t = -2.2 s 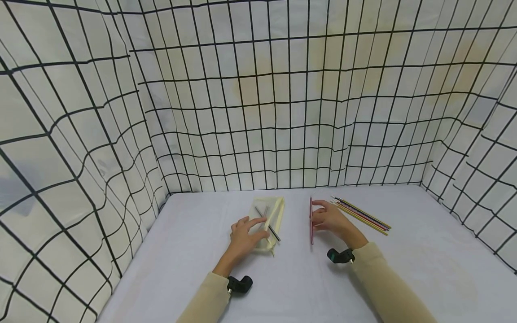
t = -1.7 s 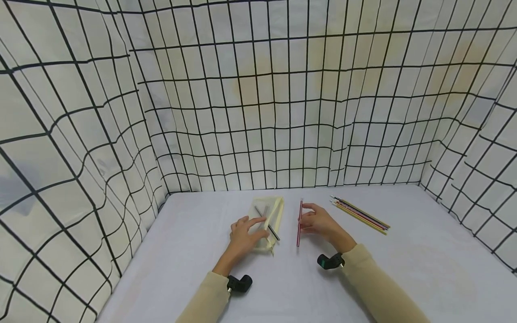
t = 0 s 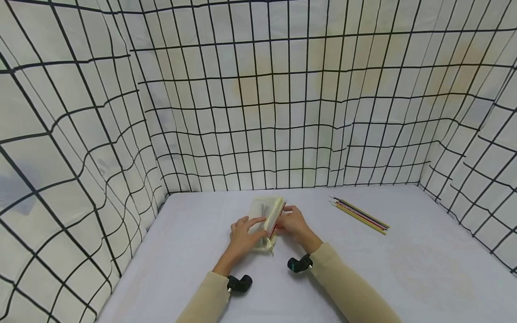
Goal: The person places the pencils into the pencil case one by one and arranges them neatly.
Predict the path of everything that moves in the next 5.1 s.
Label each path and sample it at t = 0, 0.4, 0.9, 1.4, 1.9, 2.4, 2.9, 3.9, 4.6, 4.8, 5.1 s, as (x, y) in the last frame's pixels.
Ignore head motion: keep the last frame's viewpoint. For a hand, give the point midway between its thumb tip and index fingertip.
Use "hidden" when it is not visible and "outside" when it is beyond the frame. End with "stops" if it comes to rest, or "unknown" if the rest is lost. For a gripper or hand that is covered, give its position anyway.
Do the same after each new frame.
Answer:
yellow pencil: (359, 219) (359, 219) (359, 219) (359, 219) (359, 219) (359, 219) (359, 219) (349, 213) (350, 215) stops
right hand: (268, 214) (264, 219) (272, 218) (301, 207) (325, 205) (337, 207) (343, 211) (342, 217) (341, 219) (340, 217) (336, 214)

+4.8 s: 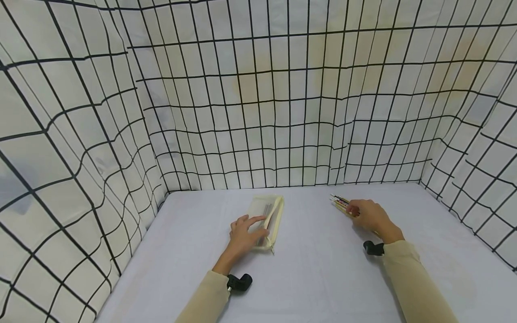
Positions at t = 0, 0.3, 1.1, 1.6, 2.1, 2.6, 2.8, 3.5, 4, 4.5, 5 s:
yellow pencil: (350, 214) (352, 217) (342, 213) (334, 215) (321, 220) (304, 227) (297, 227) (280, 228) (276, 230) (275, 231) hidden
right hand: (340, 216) (337, 212) (329, 203) (323, 203) (310, 208) (291, 214) (286, 214) (269, 214) stops

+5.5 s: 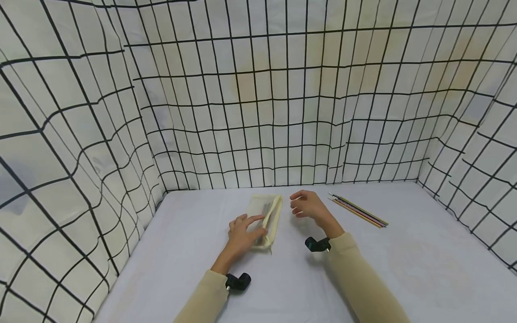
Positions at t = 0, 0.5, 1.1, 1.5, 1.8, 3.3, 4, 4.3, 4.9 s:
orange-yellow pencil: (356, 214) (356, 214) (356, 214) (356, 214) (356, 214) (352, 215) (353, 216) (351, 215) (342, 211)
right hand: (281, 200) (304, 202) (327, 210) (336, 210) (339, 210) (341, 216) (338, 212) (336, 210) (328, 205)

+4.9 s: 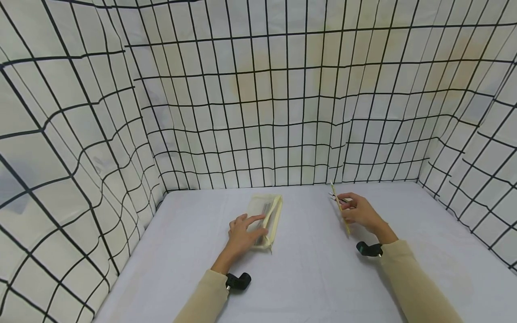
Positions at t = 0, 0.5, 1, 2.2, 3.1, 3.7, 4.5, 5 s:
orange-yellow pencil: (340, 210) (332, 215) (326, 216) (292, 225) (274, 227) (270, 229) hidden hidden
right hand: (328, 205) (320, 208) (315, 209) (281, 219) (262, 214) (259, 213) (270, 208) (291, 203)

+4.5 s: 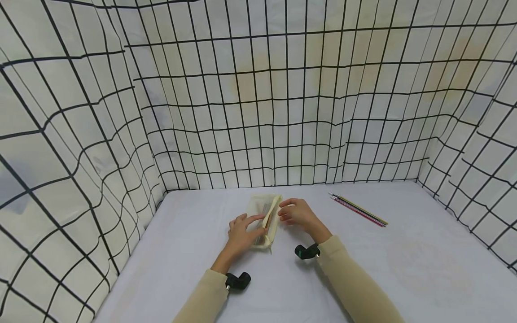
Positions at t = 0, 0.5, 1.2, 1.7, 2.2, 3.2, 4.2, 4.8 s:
right hand: (270, 208) (291, 203) (317, 210) (334, 207) (342, 208) (344, 211) (340, 214) (337, 213)

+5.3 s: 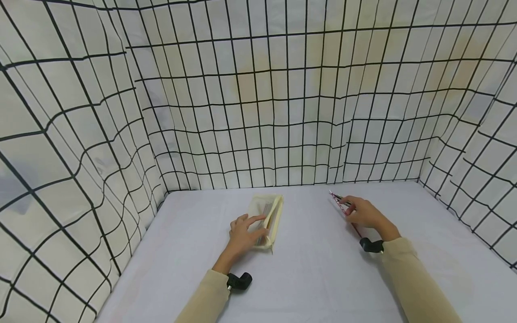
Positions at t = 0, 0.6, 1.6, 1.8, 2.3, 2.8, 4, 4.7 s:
red striped pencil: (347, 216) (336, 214) (316, 220) (310, 223) (292, 226) (280, 225) (274, 229) hidden
right hand: (331, 211) (322, 208) (304, 212) (299, 214) (281, 218) (269, 216) (264, 216) (261, 217)

